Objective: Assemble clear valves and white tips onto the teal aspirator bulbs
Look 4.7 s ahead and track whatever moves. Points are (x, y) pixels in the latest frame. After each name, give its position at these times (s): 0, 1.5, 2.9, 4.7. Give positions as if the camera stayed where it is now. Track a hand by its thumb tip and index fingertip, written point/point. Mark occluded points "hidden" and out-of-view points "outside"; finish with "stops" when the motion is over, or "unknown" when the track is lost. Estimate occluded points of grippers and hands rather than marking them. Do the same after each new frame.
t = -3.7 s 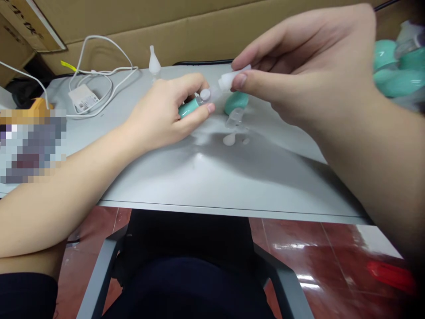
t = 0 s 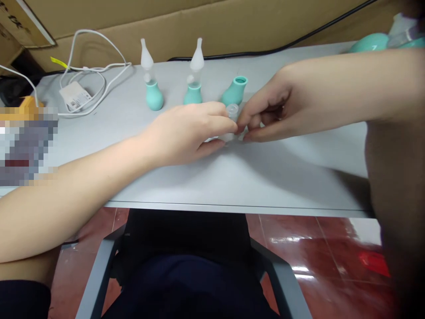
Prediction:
white pointed tip: (227, 136) (212, 89) (213, 96) hidden
small translucent valve cap: (240, 137) (240, 137) (240, 137) (239, 126)
left hand: (212, 139)/(227, 137) (203, 95)/(207, 80) (220, 103)/(208, 94) (226, 126)/(230, 118)

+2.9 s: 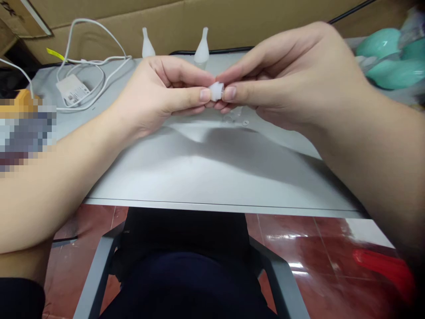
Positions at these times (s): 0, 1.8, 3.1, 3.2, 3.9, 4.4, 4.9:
clear valve body: (235, 113) (228, 113) (221, 102) (221, 102) (221, 97) (222, 96) (221, 93)
white pointed tip: (216, 91) hidden (210, 133) stops
small translucent valve cap: (246, 121) (241, 123) (228, 98) stops
left hand: (222, 98)/(211, 89) (228, 124)/(232, 115) (286, 83)/(285, 34) (302, 86)/(303, 20) (295, 105)/(294, 38) unknown
right hand: (205, 106)/(219, 80) (247, 119)/(245, 120) (215, 106)/(229, 92) (217, 105)/(229, 92) (217, 113)/(232, 88) (233, 103)/(231, 83) (233, 101)/(238, 84)

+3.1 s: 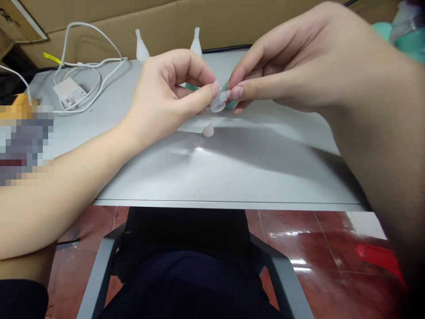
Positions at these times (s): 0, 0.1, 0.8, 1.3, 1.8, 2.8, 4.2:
clear valve body: (218, 99) (218, 99) (218, 94) (218, 92) (218, 90) (219, 93) (213, 96)
left hand: (281, 78)/(279, 30) (297, 80)/(296, 16) (291, 99)/(287, 34) unknown
right hand: (212, 103)/(225, 89) (214, 102)/(225, 89) (214, 110)/(229, 84) (230, 99)/(227, 80) (230, 97)/(234, 81) (223, 109)/(237, 81) (198, 108)/(209, 103)

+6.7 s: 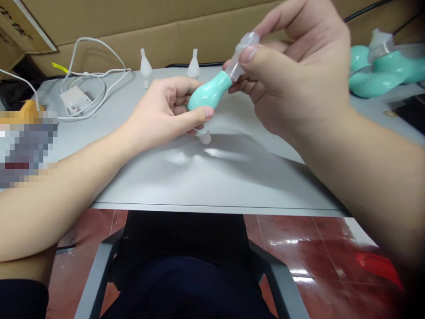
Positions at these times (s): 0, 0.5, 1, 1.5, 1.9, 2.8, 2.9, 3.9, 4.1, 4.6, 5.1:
teal aspirator bulb: (209, 94) (199, 94) (190, 101) (192, 101) (191, 103) (188, 101) (187, 102) (188, 108) (188, 106) (182, 100) (183, 109)
clear valve body: (242, 55) (230, 70) (222, 86) (230, 75) (229, 81) (217, 88) (217, 91) (217, 99) (218, 97) (212, 93) (208, 101)
white pointed tip: (205, 137) (205, 137) (205, 137) (205, 137) (205, 137) (205, 137) (205, 137) (205, 137) (205, 137) (205, 137) (226, 107)
small translucent valve cap: hidden hidden hidden hidden (226, 74) (219, 82) (219, 84) (217, 95) (220, 92) (211, 88) (206, 98)
left hand: (227, 114)/(211, 104) (206, 105)/(205, 102) (222, 102)/(198, 109) (212, 110)/(199, 110) (217, 114)/(203, 112) (233, 98)/(194, 111) (223, 106)/(193, 113) (218, 117)/(204, 116) (215, 113)/(203, 112) (219, 105)/(197, 111) (204, 115)/(193, 113)
right hand: (223, 63)/(263, 34) (210, 79)/(256, 59) (210, 101)/(227, 78) (216, 95)/(223, 52) (211, 87)/(241, 70) (201, 111)/(222, 79) (202, 113)/(221, 82) (210, 121)/(220, 93) (209, 124)/(222, 92) (202, 126)/(209, 98) (210, 127)/(215, 114)

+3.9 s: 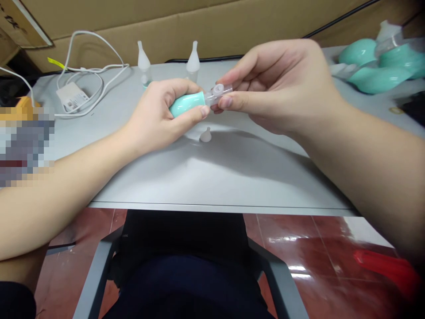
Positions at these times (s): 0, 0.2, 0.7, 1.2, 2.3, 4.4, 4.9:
teal aspirator bulb: (187, 104) (187, 102) (181, 95) (183, 105) (184, 110) (225, 100) (222, 97)
clear valve body: (217, 94) (218, 92) (213, 87) (208, 97) (207, 102) (234, 75) (233, 73)
white pointed tip: (205, 136) (205, 136) (205, 136) (227, 103) (222, 96) (246, 53) (244, 52)
teal aspirator bulb: (146, 87) (146, 87) (146, 87) (146, 87) (146, 87) (146, 87) (147, 97)
white pointed tip: (143, 58) (143, 58) (143, 58) (143, 58) (143, 58) (143, 58) (139, 50)
small translucent valve cap: (218, 90) (220, 86) (211, 83) (206, 94) (205, 102) hidden hidden
left hand: (218, 113)/(203, 112) (215, 109)/(203, 108) (219, 100)/(197, 107) (204, 111)/(193, 109) (200, 112)/(200, 109) (193, 110)/(185, 82) (170, 82)/(147, 75)
right hand: (210, 116)/(221, 87) (209, 120)/(223, 86) (202, 122)/(209, 94) (210, 124)/(215, 110) (208, 111)/(217, 97) (219, 87)/(232, 70) unknown

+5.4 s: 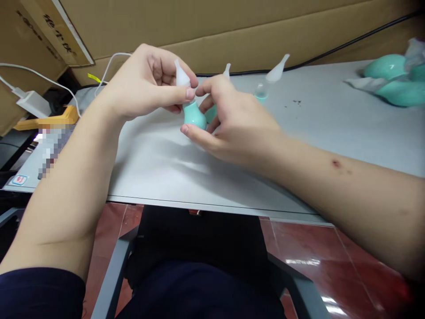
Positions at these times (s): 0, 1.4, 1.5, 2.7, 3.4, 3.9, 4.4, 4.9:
teal aspirator bulb: (194, 118) (200, 126) (201, 127) (196, 141) (188, 152) stops
clear valve body: (188, 96) (195, 107) (195, 108) (189, 109) (185, 107) (190, 116) (188, 118) (183, 106)
white pointed tip: (181, 76) (187, 85) (187, 84) (181, 80) (194, 98) (203, 111) (199, 112) (207, 103)
left hand: (212, 105)/(195, 92) (202, 95)/(179, 112) (203, 94)/(179, 110) (193, 99)/(176, 110) (196, 122)/(183, 109) (198, 130)/(187, 123) (197, 136)/(184, 124) (200, 117)/(175, 105)
right hand: (178, 130)/(188, 104) (182, 125)/(192, 131) (182, 128)/(192, 130) (182, 151)/(187, 146) (183, 144)/(182, 125) (192, 118)/(190, 117) (191, 114)/(188, 118) (195, 108)/(199, 109)

